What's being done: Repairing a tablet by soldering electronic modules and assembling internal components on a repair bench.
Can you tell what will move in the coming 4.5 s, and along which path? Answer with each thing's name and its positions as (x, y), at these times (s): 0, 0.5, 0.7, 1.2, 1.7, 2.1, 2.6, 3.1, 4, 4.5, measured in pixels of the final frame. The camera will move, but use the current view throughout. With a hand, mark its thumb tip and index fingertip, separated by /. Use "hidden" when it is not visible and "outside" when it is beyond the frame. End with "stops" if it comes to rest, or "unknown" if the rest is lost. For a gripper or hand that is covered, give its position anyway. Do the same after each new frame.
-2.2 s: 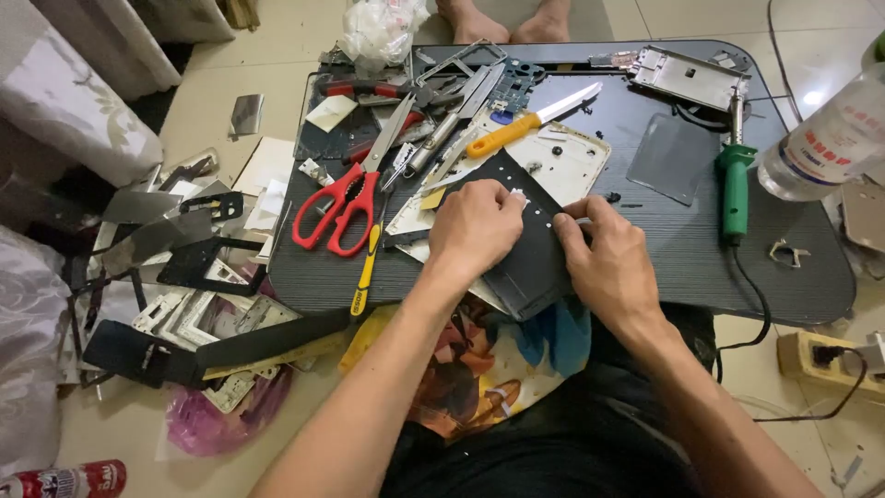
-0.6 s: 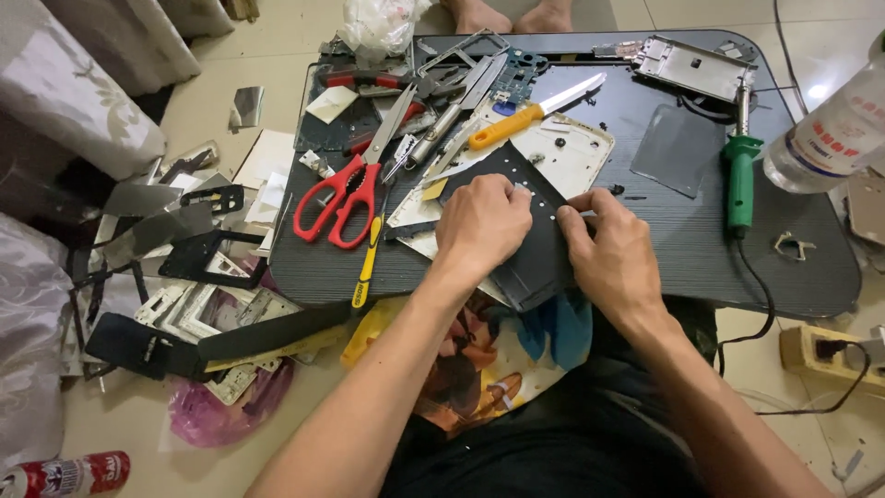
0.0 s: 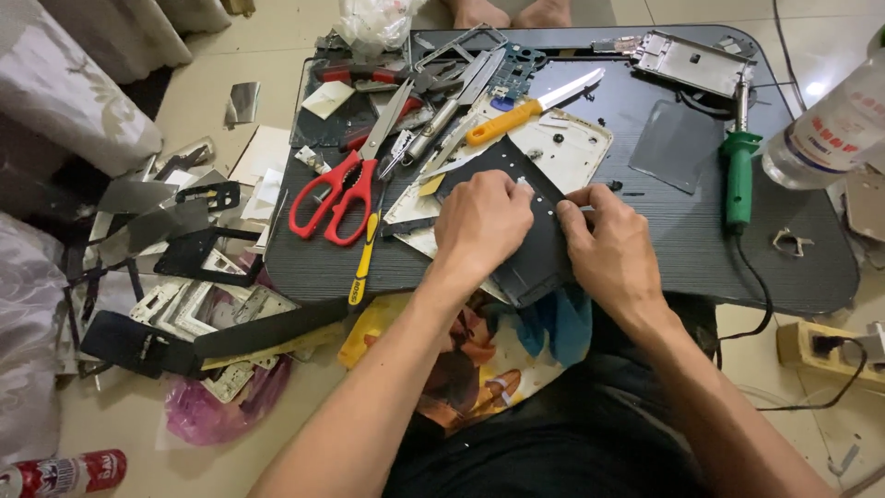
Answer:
small metal razor blade: (524, 185) (532, 191) (531, 191) (547, 199) (520, 170) (522, 188) (526, 189) stops
left hand: (521, 192)/(515, 212) (529, 195)/(524, 217) (529, 194)/(521, 214) (548, 205)/(538, 228) (518, 177)/(520, 190) (524, 198)/(517, 201) (521, 188)/(513, 198) stops
right hand: (568, 205)/(569, 201) (569, 203)/(570, 200) (569, 205)/(568, 201) (569, 206)/(568, 203) (564, 212)/(565, 196) (560, 198)/(560, 220) (571, 203)/(569, 202) stops

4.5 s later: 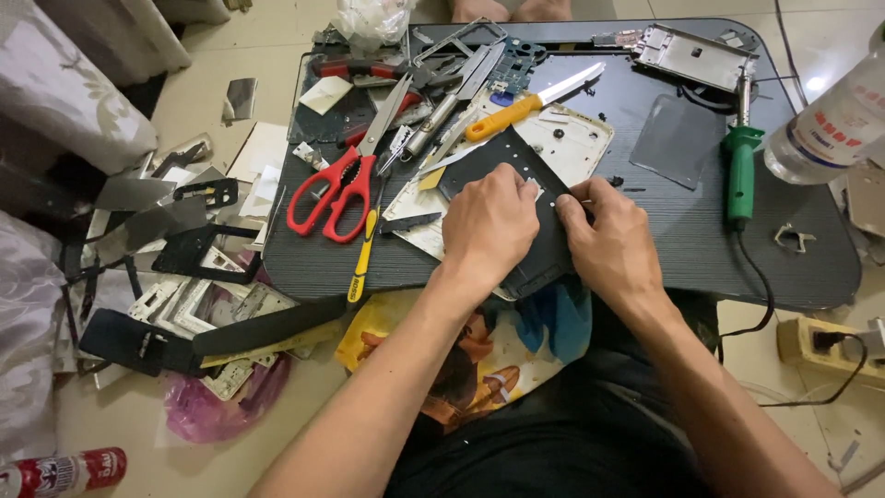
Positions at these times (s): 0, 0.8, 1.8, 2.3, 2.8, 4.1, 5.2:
small metal razor blade: (532, 188) (527, 184) (529, 186) (515, 166) (475, 137) (490, 151) (468, 147)
green-handled soldering iron: (741, 151) (741, 151) (741, 151) (754, 145) (611, 197) (591, 215) (593, 214)
left hand: (523, 186)/(515, 195) (521, 182)/(513, 193) (523, 186)/(516, 195) (512, 167)/(507, 181) (476, 156)/(478, 154) (489, 162)/(486, 172) (473, 160)/(467, 173)
right hand: (567, 196)/(566, 197) (568, 197)/(568, 197) (602, 189)/(610, 188) (754, 176)/(780, 197) (637, 231)/(632, 242) (627, 242)/(619, 254) (631, 244)/(622, 252)

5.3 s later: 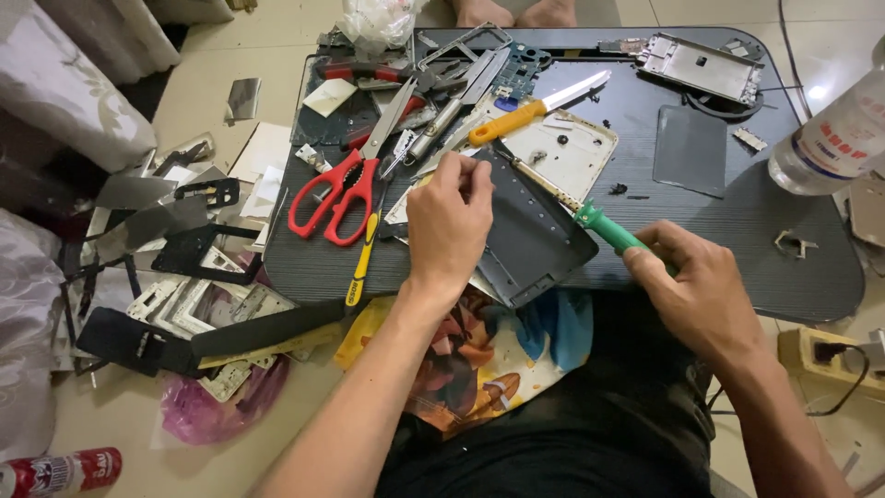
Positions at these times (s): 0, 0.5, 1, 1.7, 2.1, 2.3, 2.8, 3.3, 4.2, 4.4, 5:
small metal razor blade: (469, 158) (495, 163) (470, 157) (485, 151) (484, 156) stops
left hand: (486, 169)/(481, 177) (493, 174)/(485, 182) (474, 171)/(469, 179) (486, 166)/(483, 171) (485, 166)/(484, 180) (489, 167)/(491, 184) (485, 170)/(485, 184) (486, 175)/(492, 190) (488, 172)/(489, 192) (490, 174)/(491, 193) (485, 169)/(485, 189)
right hand: (631, 253)/(628, 260) (630, 258)/(630, 262) (648, 250)/(632, 258) (643, 242)/(614, 268) (640, 246)/(619, 260) (640, 246)/(625, 272) (631, 258)/(620, 256) (636, 256)/(623, 252) (625, 262)/(627, 260) (624, 265)/(626, 260) (621, 268)/(624, 259)

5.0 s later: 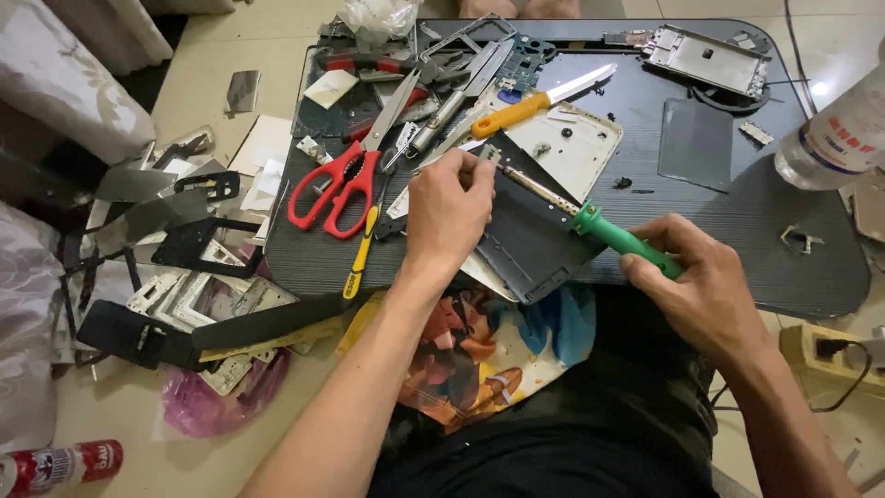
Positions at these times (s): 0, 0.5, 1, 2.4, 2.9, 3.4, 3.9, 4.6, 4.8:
small metal razor blade: (491, 156) (491, 157) (491, 155) (522, 181) (523, 190) (527, 195) stops
green-handled soldering iron: (597, 225) (604, 221) (760, 159) (772, 163) stops
left hand: (489, 163)/(488, 183) (487, 168)/(489, 188) (488, 166)/(491, 182) (515, 185)/(503, 196) (520, 197)/(510, 207) (524, 199)/(519, 205) (519, 193)/(512, 200) stops
right hand: (625, 264)/(629, 255) (628, 260)/(633, 251) (757, 195)/(807, 193) (529, 242)/(579, 199) (536, 223)/(571, 199) (552, 198)/(560, 191) (558, 206)/(553, 193) stops

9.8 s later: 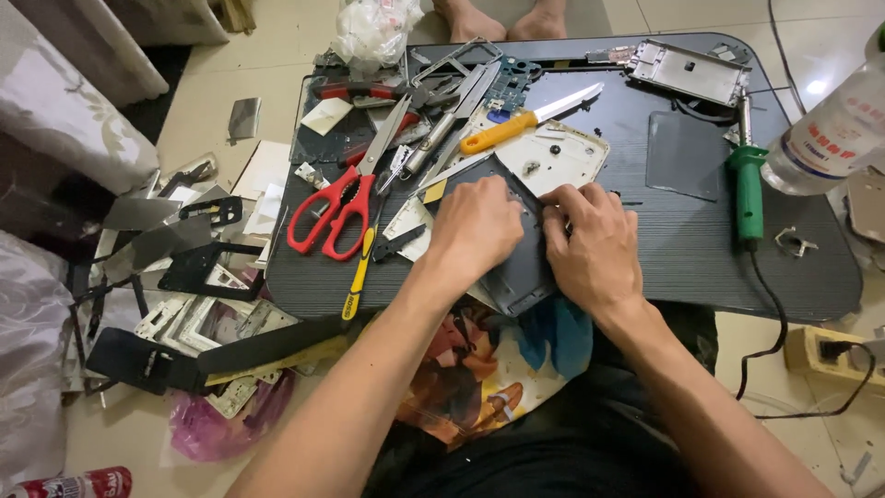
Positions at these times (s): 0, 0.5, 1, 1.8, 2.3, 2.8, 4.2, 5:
left hand: (514, 207)/(502, 215) (508, 201)/(495, 208) (506, 187)/(495, 195) (517, 212)/(508, 217) (516, 209)/(507, 216) (512, 213)/(504, 223) (507, 207)/(496, 224) (513, 216)/(501, 230)
right hand: (549, 212)/(542, 206) (549, 212)/(544, 209) (564, 201)/(571, 195) (514, 267)/(562, 204) stops

